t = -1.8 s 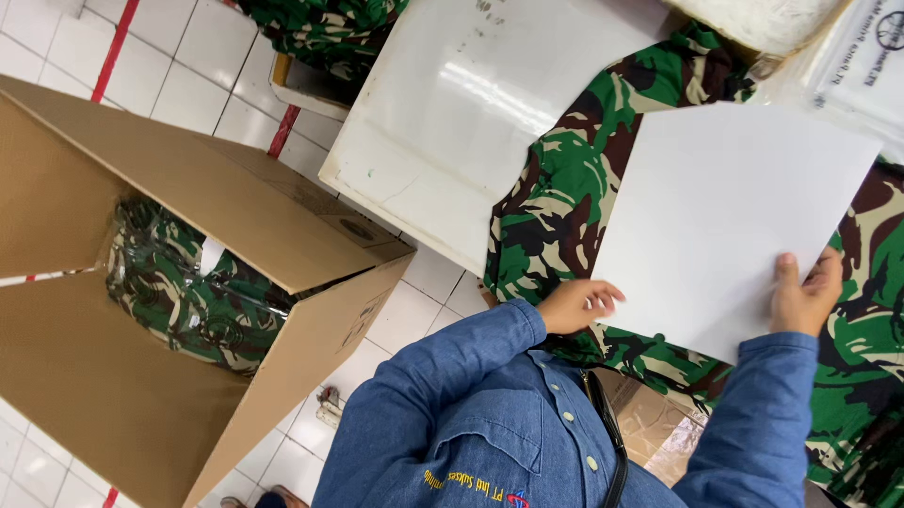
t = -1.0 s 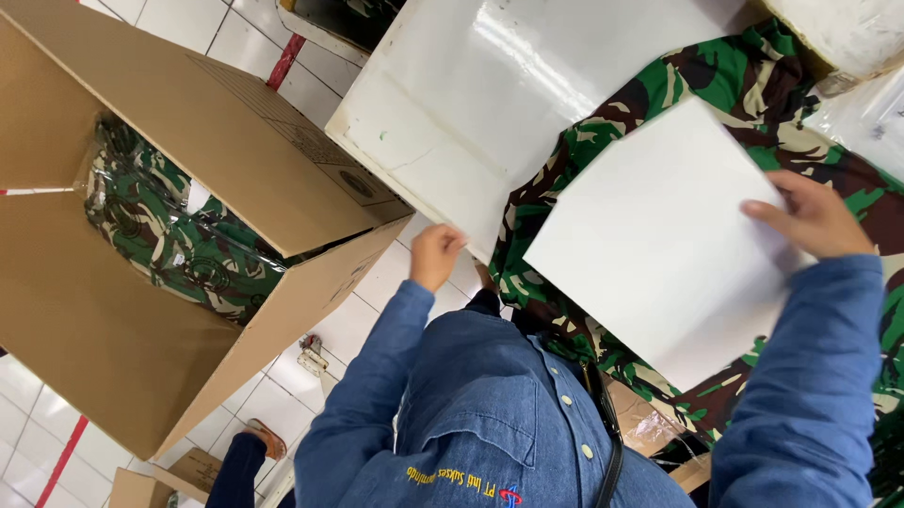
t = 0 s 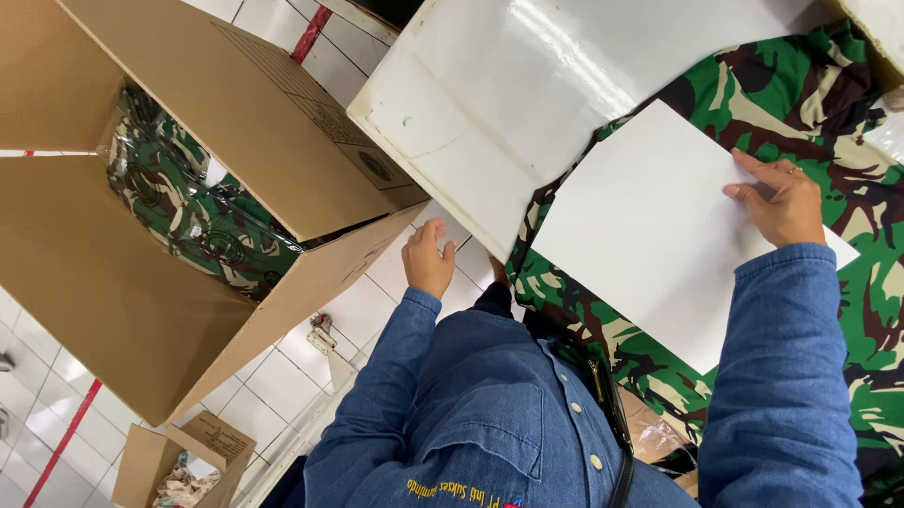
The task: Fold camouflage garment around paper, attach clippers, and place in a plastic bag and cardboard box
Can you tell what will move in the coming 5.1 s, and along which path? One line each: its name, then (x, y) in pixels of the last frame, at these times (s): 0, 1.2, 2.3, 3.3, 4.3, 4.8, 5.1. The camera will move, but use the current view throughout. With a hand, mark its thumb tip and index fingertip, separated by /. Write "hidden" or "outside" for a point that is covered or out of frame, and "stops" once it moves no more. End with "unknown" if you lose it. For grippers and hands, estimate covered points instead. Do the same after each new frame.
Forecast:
camouflage garment: (763, 268) (831, 280) (739, 350) (714, 322) (743, 310) (729, 303) (733, 307)
small clear plastic clip: hidden hidden hidden hidden hidden outside (740, 116)
left hand: (450, 243)/(445, 226) (653, 218)/(654, 167) (621, 215)/(625, 225) (604, 217)/(625, 226) (613, 218)/(600, 208) (609, 220)/(601, 224) (613, 218)/(600, 211)
right hand: (728, 188)/(736, 152) (799, 107)/(832, 72) (569, 375)/(601, 383) (617, 250)/(643, 224) (631, 194)/(639, 188) outside (703, 132)/(690, 123)

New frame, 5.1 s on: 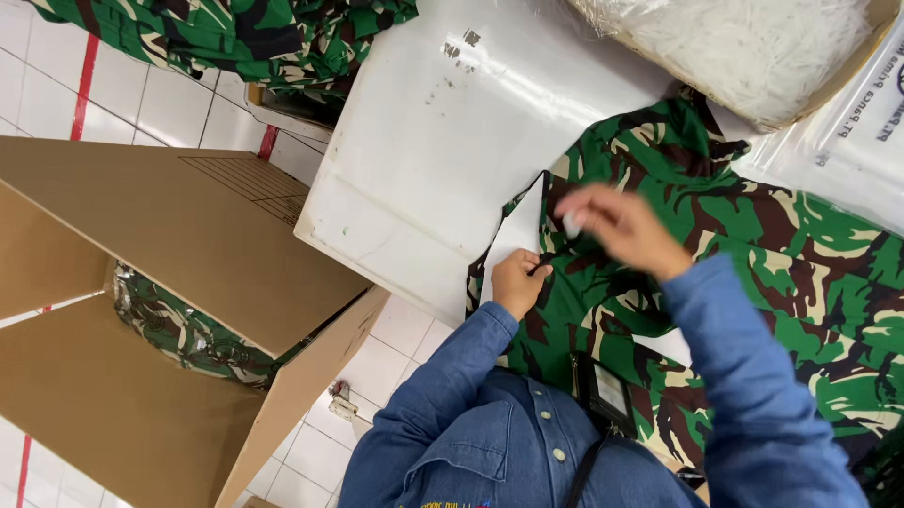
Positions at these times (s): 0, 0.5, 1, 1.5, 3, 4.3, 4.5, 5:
white paper sheet: (593, 282) (593, 282) (593, 282) (593, 282) (593, 282) (586, 253) (610, 266) (608, 261)
camouflage garment: (664, 339) (668, 348) (622, 381) (645, 354) (665, 355) (593, 323) (591, 320) (584, 314)
small clear plastic clip: (571, 223) (535, 269) (519, 281) (563, 289) (563, 289) hidden hidden hidden
left hand: (548, 270)/(537, 265) (545, 276)/(523, 256) (518, 272)/(497, 253) (648, 370)/(643, 344) (680, 311)/(663, 302) (521, 272)/(508, 237) (552, 225)/(524, 193) (559, 215)/(549, 214)
right hand: (572, 214)/(559, 209) (529, 258)/(530, 256) (529, 275)/(524, 271) (803, 464)/(821, 448) (858, 371)/(903, 377) (676, 256)/(694, 234) (657, 312)/(680, 304) (686, 266)/(691, 266)

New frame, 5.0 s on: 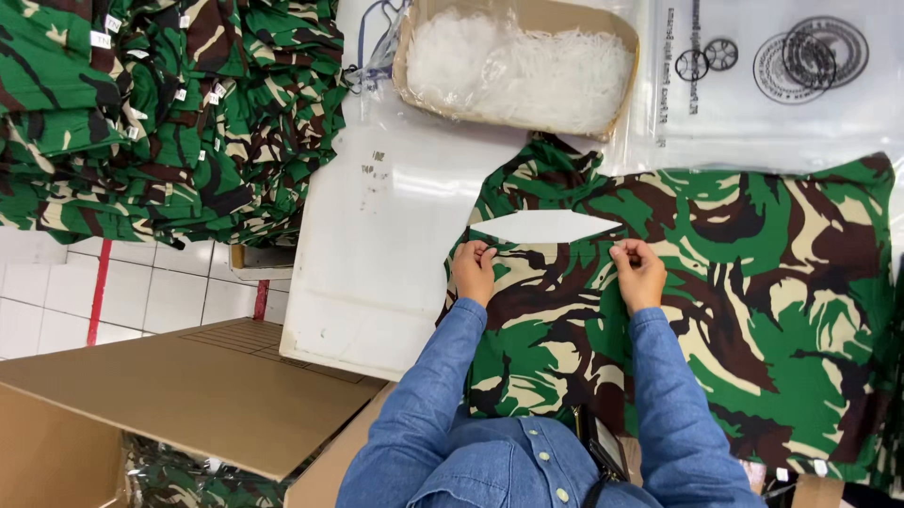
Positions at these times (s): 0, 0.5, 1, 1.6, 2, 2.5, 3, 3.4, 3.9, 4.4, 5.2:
white paper sheet: (548, 268) (544, 255) (536, 255) (542, 255) (540, 253) (545, 252) (535, 253) stops
camouflage garment: (551, 322) (549, 299) (544, 300) (542, 308) (541, 304) (547, 303) (537, 304) stops
small clear plastic clip: hidden (592, 108) (520, 155) (481, 222) (481, 224) (480, 233) stops
small clear plastic clip: hidden hidden hidden hidden hidden hidden (569, 115) (629, 157) (613, 218) (643, 219) (597, 226)
left hand: (492, 247)/(484, 250) (479, 237)/(478, 237) (479, 235)/(485, 229) (478, 237)/(479, 236) (479, 236)/(479, 234) (477, 237)/(480, 235) (482, 223)/(485, 214) (587, 239)/(581, 215) (591, 236)/(580, 215) (590, 235)/(584, 234) (584, 228)/(580, 229)
right hand: (612, 248)/(616, 245) (594, 115)/(592, 107) (528, 158)/(517, 150) (488, 223)/(489, 216) (488, 221)/(487, 219) (486, 227)/(486, 229) (566, 118)/(572, 104) (633, 140)/(637, 143) (611, 215)/(618, 221) (644, 227)/(654, 220) (599, 216)/(599, 212)

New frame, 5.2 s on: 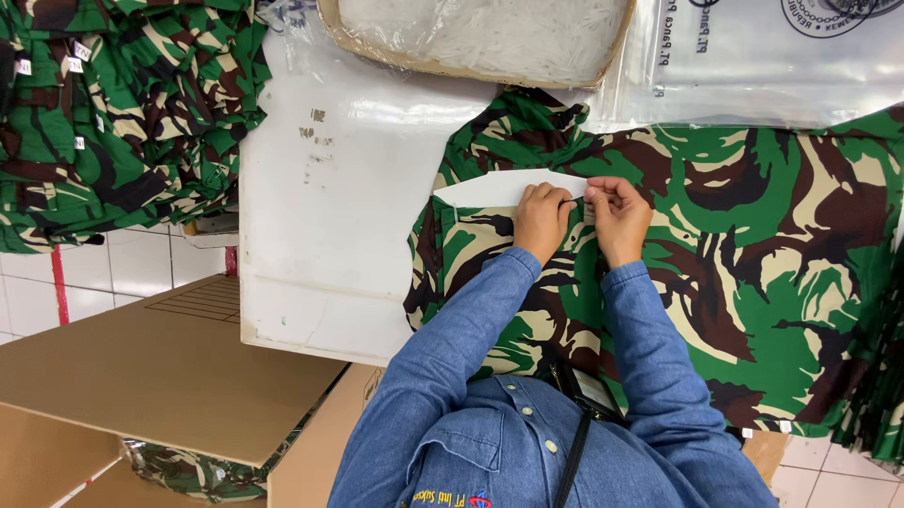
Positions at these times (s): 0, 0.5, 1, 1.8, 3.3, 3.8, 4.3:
clear printed plastic bag: (763, 54) (763, 54) (763, 54) (790, 18) (654, 213) (571, 268) (609, 308)
left hand: (573, 200)/(568, 200) (567, 201)/(569, 203) (569, 205)/(566, 206) (556, 199)/(558, 180) (535, 275)/(484, 229) (505, 309)/(505, 282) (511, 305)/(491, 285)
right hand: (591, 187)/(592, 182) (592, 183)/(589, 182) (581, 187)/(585, 186) (614, 109)/(640, 97) (570, 281)/(551, 276) (511, 297)/(515, 293) (549, 329)/(540, 313)

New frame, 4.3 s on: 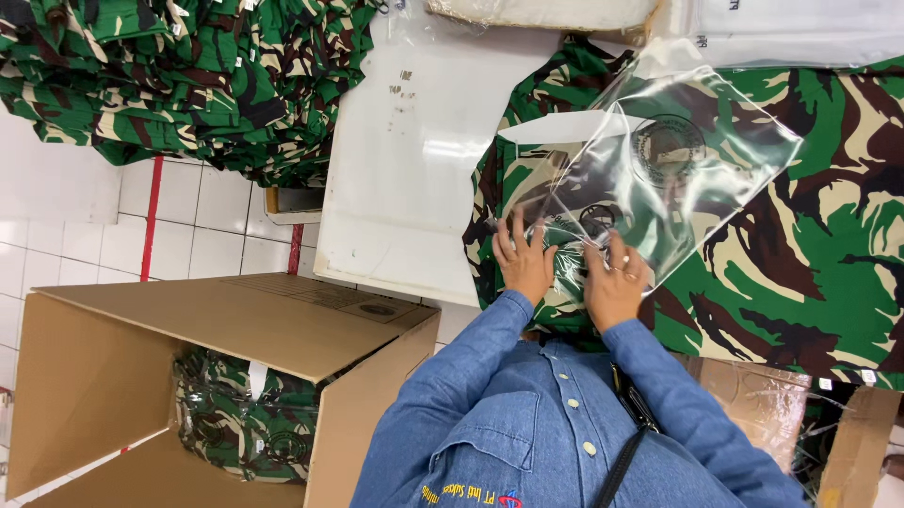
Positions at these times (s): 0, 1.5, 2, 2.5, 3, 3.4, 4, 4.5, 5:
white paper sheet: (568, 169) (568, 169) (568, 169) (568, 169) (568, 169) (586, 163) (590, 163) (589, 177) (616, 166)
camouflage garment: (568, 233) (568, 233) (568, 233) (568, 233) (568, 233) (578, 226) (583, 220) (582, 231) (600, 222)
clear printed plastic bag: (653, 169) (780, 19) outside (687, 46) (636, 23) (636, 29) (608, 30) (596, 65) (630, 154)
left hand: (559, 243)/(541, 222) (639, 36)/(625, 28) (556, 88)/(555, 67) (558, 115)/(571, 89) (511, 121)/(540, 96) (511, 142)/(532, 118) (504, 168)/(530, 144) (519, 175)/(516, 162) (475, 236)/(489, 234)
right hand: (596, 265)/(588, 246) outside (686, 121)/(706, 81) (652, 201)/(662, 177) (540, 179)/(538, 173) (511, 171)/(516, 170) (513, 171)/(515, 161) (663, 150)/(674, 139) (670, 275)/(673, 291)

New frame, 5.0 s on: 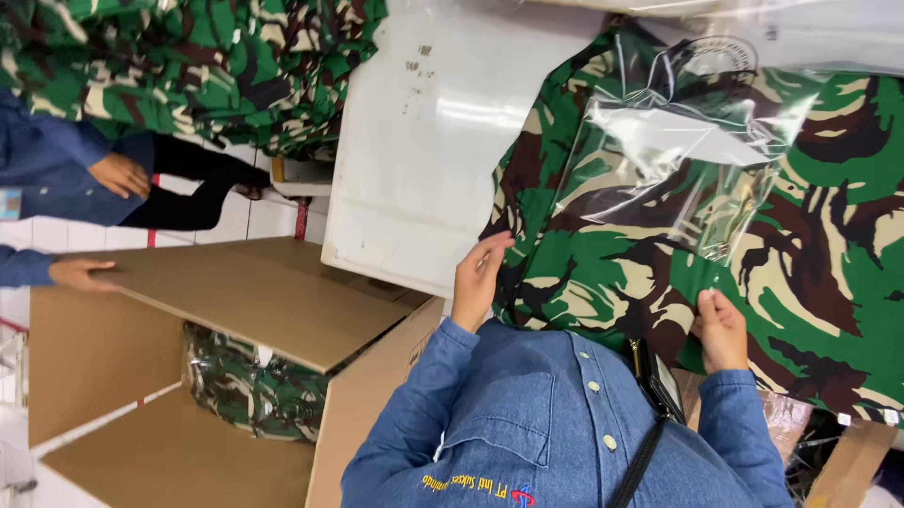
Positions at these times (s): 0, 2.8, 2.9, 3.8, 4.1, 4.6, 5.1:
white paper sheet: (664, 176) (584, 160) (623, 170) (614, 147) stops
camouflage garment: (636, 233) (589, 230) (619, 244) (617, 212) stops
clear printed plastic bag: (678, 155) (608, 205) (637, 228) (626, 187) (620, 189) stops
left hand: (498, 246)/(514, 243) (553, 301)/(530, 245) (557, 296)/(534, 255) (535, 288)/(536, 284) (531, 282)/(533, 280) (530, 288)/(531, 288) (529, 288)/(530, 289)

